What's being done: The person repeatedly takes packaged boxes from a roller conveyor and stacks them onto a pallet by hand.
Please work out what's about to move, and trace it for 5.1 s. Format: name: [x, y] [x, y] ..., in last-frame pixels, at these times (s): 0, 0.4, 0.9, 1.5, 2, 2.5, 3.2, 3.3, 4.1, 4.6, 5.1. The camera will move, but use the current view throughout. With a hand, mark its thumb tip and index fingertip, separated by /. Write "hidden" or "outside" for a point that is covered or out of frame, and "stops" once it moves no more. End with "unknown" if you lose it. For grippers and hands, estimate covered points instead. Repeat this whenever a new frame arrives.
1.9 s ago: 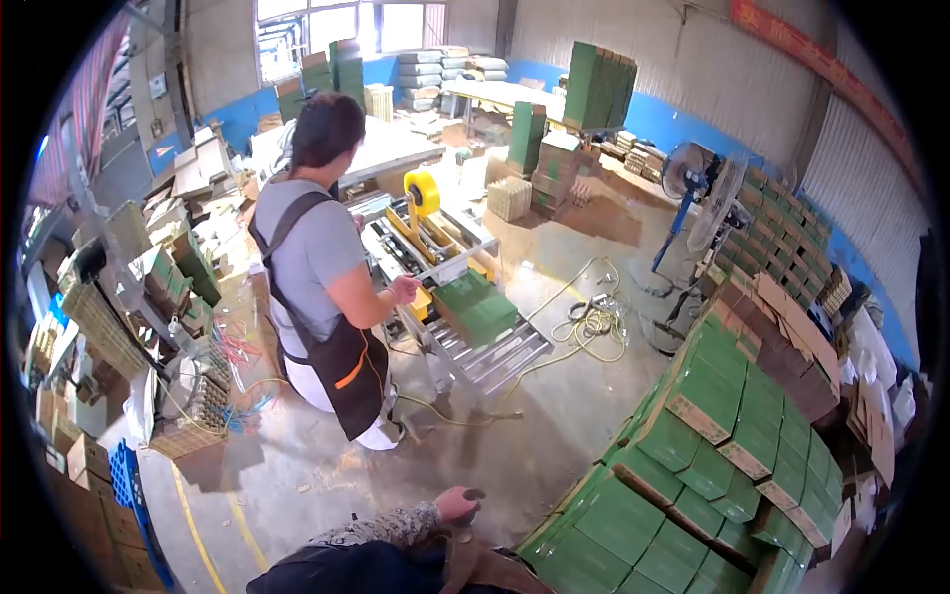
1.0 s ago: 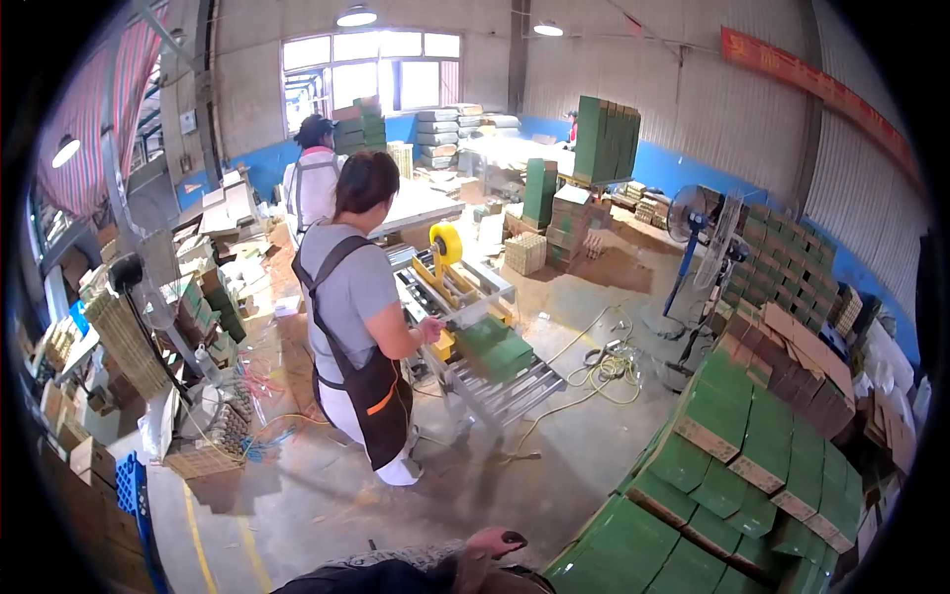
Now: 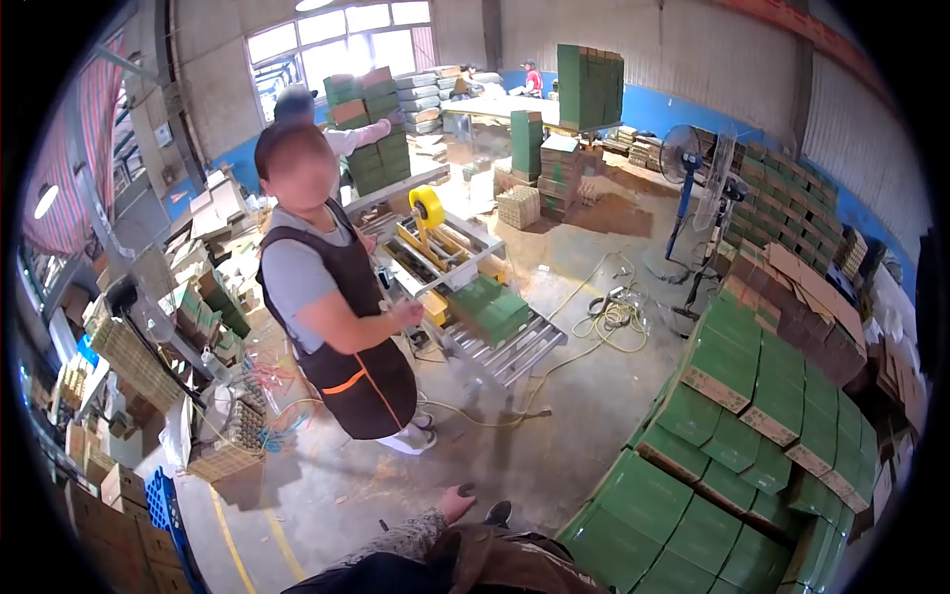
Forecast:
green cardboard box: [488, 309] [488, 309] [488, 309] [488, 309] [488, 309] [488, 309] [488, 309] [488, 309] [488, 309] [488, 309] [565, 372]
green cardboard box: hidden hidden hidden hidden hidden hidden hidden hidden hidden [475, 290] [517, 318]
left hand: [474, 496]/[474, 488] [447, 503]/[447, 493] [469, 498]/[467, 490] [491, 464]/[487, 459] [476, 392]/[473, 391] [474, 379]/[470, 380] [438, 427]/[437, 424] [442, 422]/[442, 422] [472, 390]/[477, 390] [453, 309]/[456, 314] [502, 344]/[506, 347]
right hand: [607, 530]/[606, 533] [607, 538]/[607, 542] [613, 561]/[611, 564] [595, 571]/[601, 566] [593, 483]/[592, 485] [597, 457]/[596, 457] [581, 445]/[581, 451] [579, 425]/[584, 436] [600, 482]/[603, 482] [560, 363]/[559, 366] [587, 395]/[601, 399]

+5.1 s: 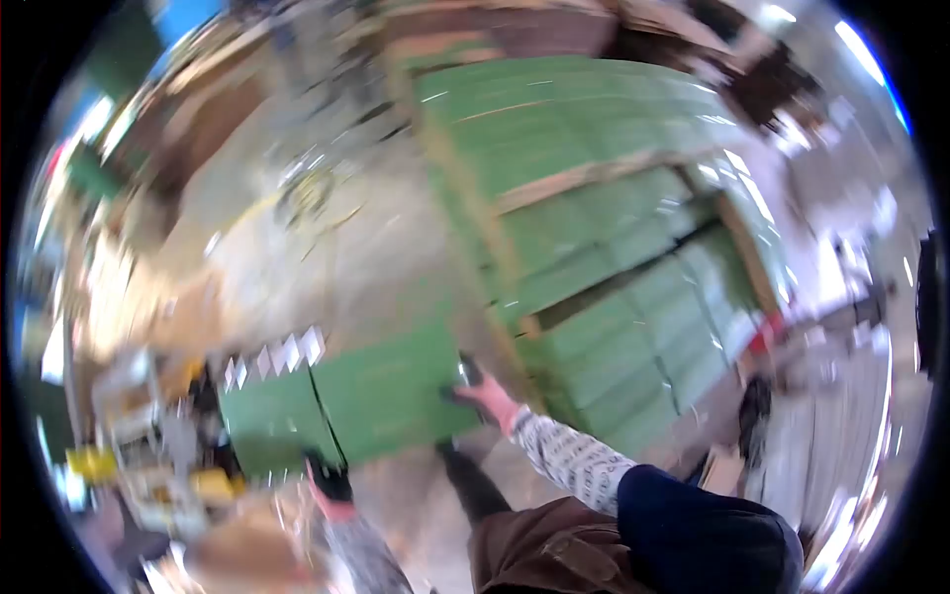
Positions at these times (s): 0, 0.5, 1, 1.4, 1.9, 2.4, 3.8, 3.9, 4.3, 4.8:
green cardboard box: [393, 389] [764, 339] [767, 290] [758, 290] stops
green cardboard box: [275, 423] [736, 260] [738, 225] [725, 220] stops
green cardboard box: hidden hidden hidden [241, 422] [241, 422] [241, 422] [736, 349] [735, 335] [725, 328] [727, 329]
green cardboard box: hidden hidden hidden hidden hidden hidden [706, 264] [700, 253] [690, 251] [690, 249]
left hand: [311, 461]/[313, 447] [738, 299]/[720, 285] [740, 241]/[729, 240] [684, 343]/[672, 334] [350, 499]/[348, 486] [288, 505]/[280, 498] [712, 295]/[698, 283] [708, 276]/[693, 268] [698, 271]/[683, 268] [516, 423]/[508, 406]
right hand: [460, 391]/[466, 358] [766, 378]/[762, 370] [773, 325]/[765, 318] [751, 366]/[740, 367] [538, 395]/[532, 400] [419, 401]/[416, 401] [744, 392]/[737, 389] [746, 373]/[737, 371] [746, 360]/[728, 358] [729, 379]/[720, 372]

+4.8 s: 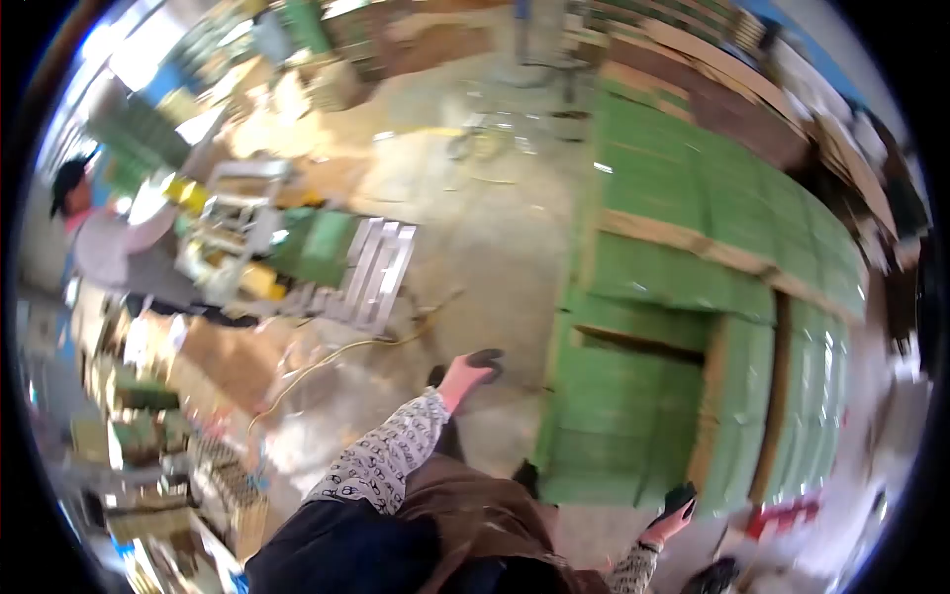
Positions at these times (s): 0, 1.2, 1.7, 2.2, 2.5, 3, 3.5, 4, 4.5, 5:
green cardboard box: [319, 247] [365, 255] [588, 467] [675, 469] [677, 468] [670, 460] stops
green cardboard box: hidden [300, 244] [541, 347] [683, 360] stops
left hand: [489, 371]/[495, 357] [297, 260]/[309, 263] [509, 390]/[515, 373] [671, 380]/[664, 375] [652, 371]/[651, 376] [365, 378]/[369, 370] [361, 340]/[365, 333] [411, 395]/[420, 383] [354, 438]/[356, 429] [307, 355]/[313, 348]
right hand: [688, 497]/[687, 487] [402, 276]/[411, 272] [585, 515]/[589, 504] [660, 513]/[656, 500] [664, 520]/[658, 500] [524, 487]/[521, 489] [467, 379]/[478, 373] [552, 488]/[540, 491] [556, 402]/[560, 398] [433, 351]/[430, 352]

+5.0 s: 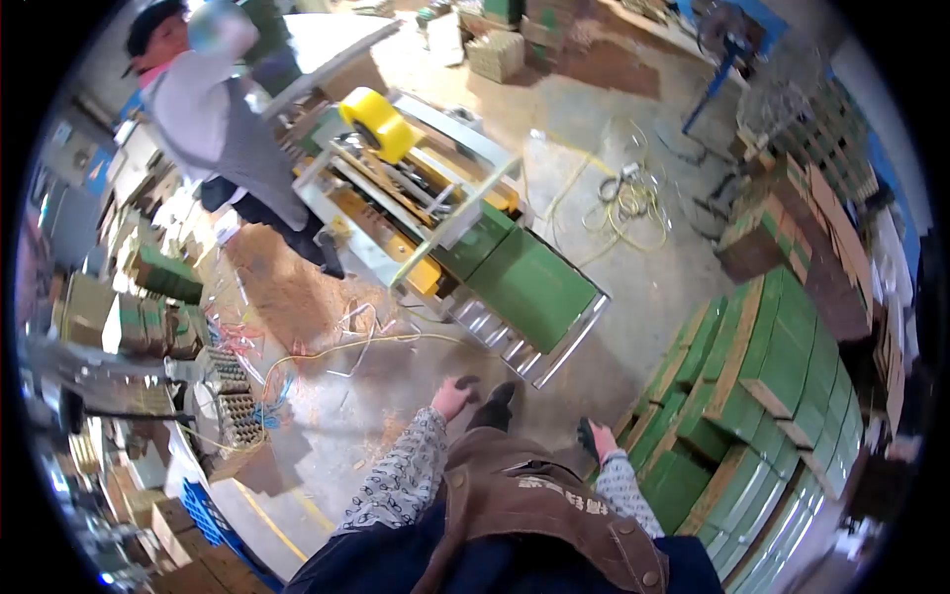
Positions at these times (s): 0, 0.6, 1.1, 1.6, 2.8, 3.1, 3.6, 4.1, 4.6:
green cardboard box: [531, 290] [599, 331] [638, 529] [672, 547] hidden hidden hidden hidden hidden
green cardboard box: [472, 241] [507, 263] [633, 426] [712, 474] hidden hidden hidden hidden hidden
green cardboard box: hidden hidden hidden [650, 405] [485, 251] [507, 339] [465, 350] [516, 323] [513, 373]
green cardboard box: hidden hidden hidden hidden hidden [326, 121] [483, 264] [574, 300] [596, 360]
left hand: [472, 390]/[475, 382] [491, 288]/[502, 290] [596, 446]/[603, 438] [699, 476]/[693, 471] [467, 337]/[462, 334] [506, 383]/[488, 366] [443, 407]/[443, 401] [483, 365]/[479, 360] [463, 405]/[474, 401]
right hand: [588, 425]/[580, 421] [615, 361]/[606, 361] [625, 559]/[621, 550] [653, 575]/[652, 564] [520, 263]/[542, 243] [556, 369]/[574, 355] [497, 219]/[514, 209] [606, 296]/[606, 286] [634, 385]/[622, 386]

